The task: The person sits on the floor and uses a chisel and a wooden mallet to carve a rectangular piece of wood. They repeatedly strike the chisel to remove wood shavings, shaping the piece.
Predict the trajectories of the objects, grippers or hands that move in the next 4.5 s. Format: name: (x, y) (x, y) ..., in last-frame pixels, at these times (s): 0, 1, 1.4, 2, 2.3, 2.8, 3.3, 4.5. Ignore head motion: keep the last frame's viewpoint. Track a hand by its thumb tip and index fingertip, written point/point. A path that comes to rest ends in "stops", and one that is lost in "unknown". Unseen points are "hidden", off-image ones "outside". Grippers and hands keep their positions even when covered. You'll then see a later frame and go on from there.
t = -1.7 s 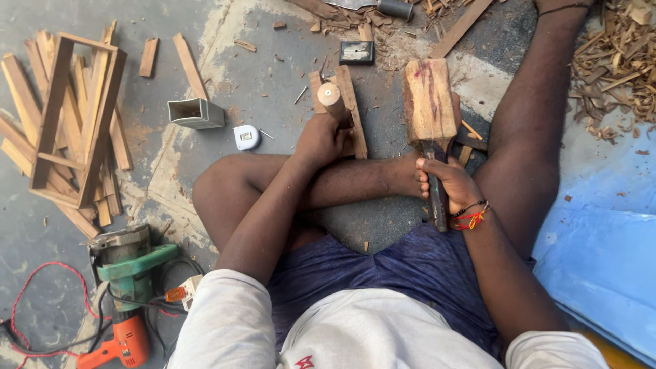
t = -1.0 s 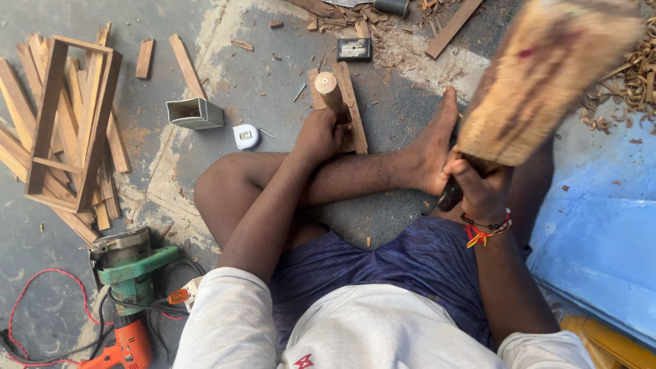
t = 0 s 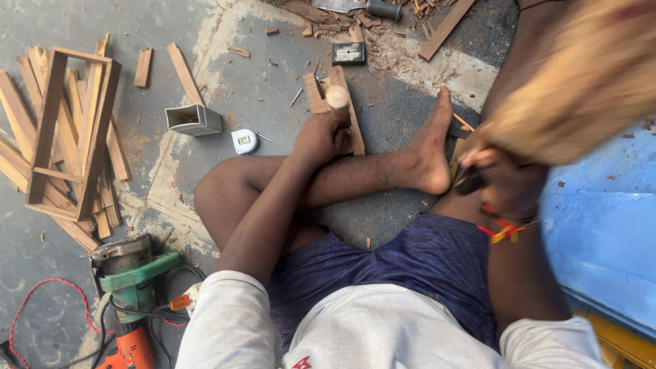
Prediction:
wooden mallet with dark handle: (564, 103) (428, 111) (419, 101) (423, 104) (421, 104) (419, 104) (420, 108) (419, 117)
wooden-handled chisel: (339, 107) (302, 84) (304, 79) (302, 73) (309, 82) (315, 79) (285, 71) (338, 102)
left hand: (343, 132)/(337, 130) (332, 117)/(330, 115) (328, 114)/(324, 109) (329, 109)/(324, 105) (327, 106)/(326, 103) (327, 109)/(323, 102) (320, 98)/(321, 96) (335, 107)/(334, 99)
right hand: (492, 146)/(493, 135) (416, 156)/(415, 158) (413, 148)/(414, 152) (414, 144)/(419, 150) (414, 143)/(416, 149) (415, 142)/(414, 148) (413, 143)/(414, 147) (411, 147)/(413, 154)

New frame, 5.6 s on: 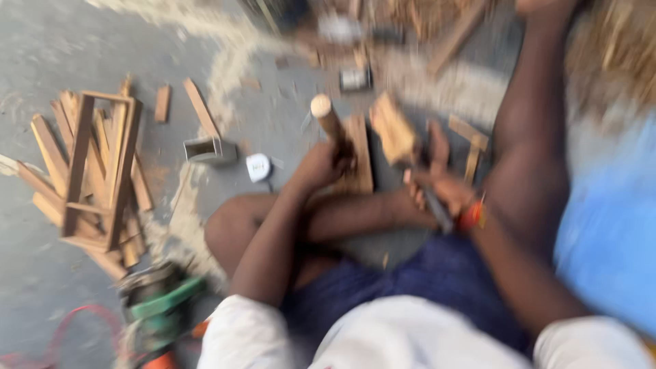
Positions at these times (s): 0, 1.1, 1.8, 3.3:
wooden mallet with dark handle: (402, 146) (403, 175) (405, 169) (463, 95)
wooden-handled chisel: (332, 127) (330, 145) (340, 138) (346, 135)
left hand: (350, 164)/(349, 157) (341, 172)/(340, 168) stops
right hand: (410, 179)/(414, 187) (403, 199)/(404, 205) (409, 196)/(406, 202) (449, 99)/(445, 91)

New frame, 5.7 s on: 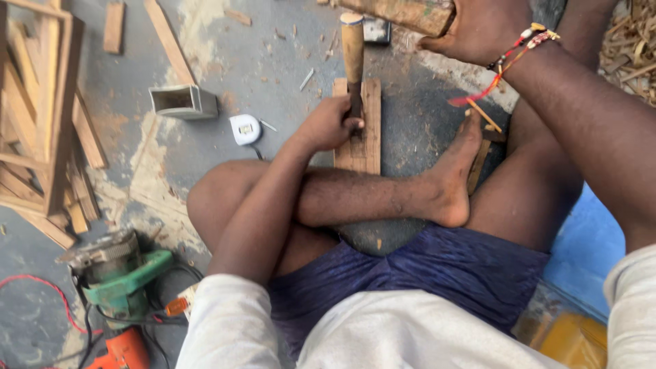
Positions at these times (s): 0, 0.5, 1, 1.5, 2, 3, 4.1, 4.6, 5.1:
wooden mallet with dark handle: hidden (431, 14) (429, 15) (444, 39) (477, 74) hidden (420, 27) (437, 42) (462, 105)
wooden-handled chisel: (354, 70) (360, 66) (361, 72) (355, 71) (359, 65) (367, 68) (368, 68) (363, 79) (359, 75)
left hand: (363, 123)/(356, 115) (364, 125)/(355, 113) (365, 129)/(355, 116) (367, 132)/(358, 124) (362, 118)/(355, 107) (367, 121)/(359, 106) (368, 127)/(359, 113) (363, 136)/(354, 122) (370, 106)/(359, 95)

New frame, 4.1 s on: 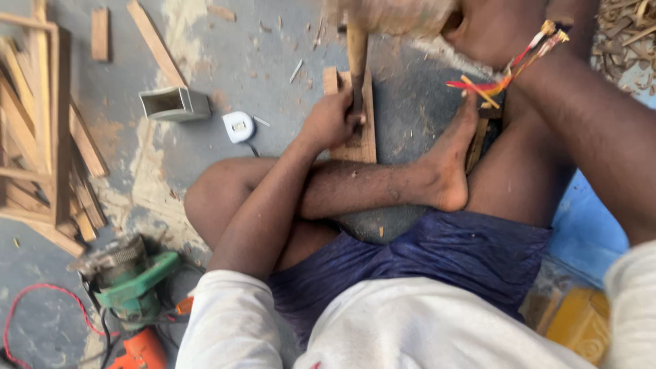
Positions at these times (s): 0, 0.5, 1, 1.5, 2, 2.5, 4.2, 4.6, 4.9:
wooden mallet with dark handle: (405, 15) (424, 29) (456, 90) (417, 96) (482, 29) (403, 7) hidden (438, 104) (434, 89)
wooden-handled chisel: (357, 62) (353, 74) (348, 69) (342, 80) (350, 85) (340, 59) (354, 54) (343, 57) (344, 90)
left hand: (362, 121)/(352, 107) (358, 130)/(348, 117) (362, 100)/(350, 90) (350, 124)/(344, 115) (352, 122)/(345, 115) (348, 109)/(342, 102) (360, 113)/(352, 98) (354, 111)/(354, 96) (362, 128)/(357, 115)
right hand: (445, 21)/(454, 4) (423, 44)/(438, 28) (432, 105)/(434, 112) (406, 128)/(410, 118) (437, 44)/(446, 45) (450, 15)/(461, 11) unknown

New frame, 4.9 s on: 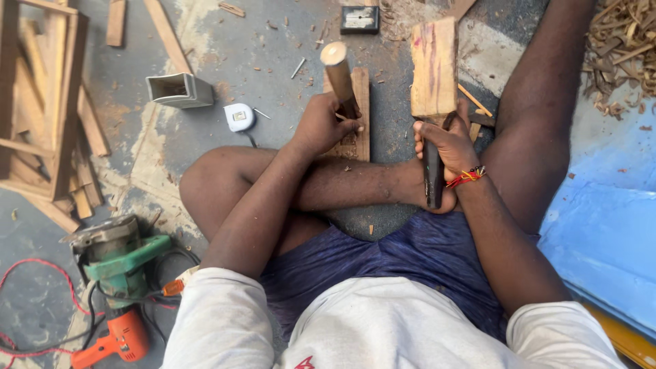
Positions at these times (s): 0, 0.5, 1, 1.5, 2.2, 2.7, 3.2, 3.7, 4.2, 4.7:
wooden mallet with dark handle: (434, 94) (430, 96) (429, 102) (424, 113) (426, 104) (427, 102) (541, 88) (428, 53) (416, 68) (454, 110)
wooden-handled chisel: (343, 87) (339, 84) (346, 74) (358, 104) (332, 74) (351, 79) (348, 68) (361, 87) (348, 98) (336, 77)
left hand: (358, 127)/(354, 114) (357, 118)/(354, 103) (367, 68)/(356, 57) (380, 116)/(368, 106) (354, 125)/(353, 118) (357, 123)/(356, 119) (355, 122)/(355, 115) (355, 124)/(356, 115) (352, 131)/(354, 124) (347, 123)/(344, 116)
right hand: (418, 126)/(430, 110) (414, 129)/(422, 119) (414, 132)/(419, 135) (412, 139)/(416, 136) (413, 132)/(417, 134) (413, 135)/(422, 120) (457, 138)/(484, 117) (471, 62)/(486, 25) (435, 117)/(452, 69) (438, 140)/(429, 131)

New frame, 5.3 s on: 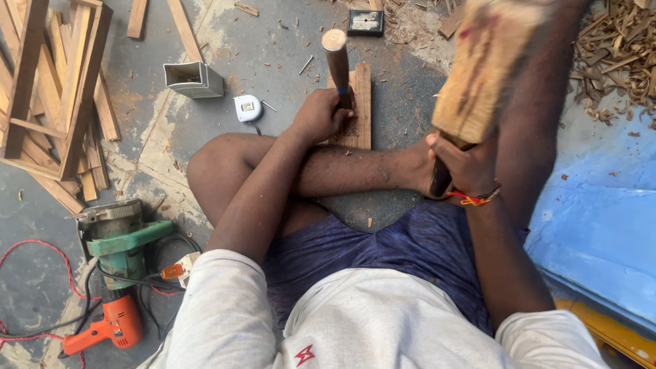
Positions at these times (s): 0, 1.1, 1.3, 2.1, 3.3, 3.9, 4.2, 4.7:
wooden mallet with dark handle: (479, 87) (472, 28) (420, 45) (440, 103) stops
wooden-handled chisel: (339, 72) (348, 83) (344, 106) (332, 72) (327, 74) (337, 80) (331, 75) (337, 77)
right hand: (432, 137)/(441, 121) (439, 35)/(456, 21) (435, 101)/(449, 52) (433, 129)/(429, 132) (432, 126)/(429, 127) (431, 128)/(429, 129) (431, 130)/(429, 133) (427, 132)/(427, 135)

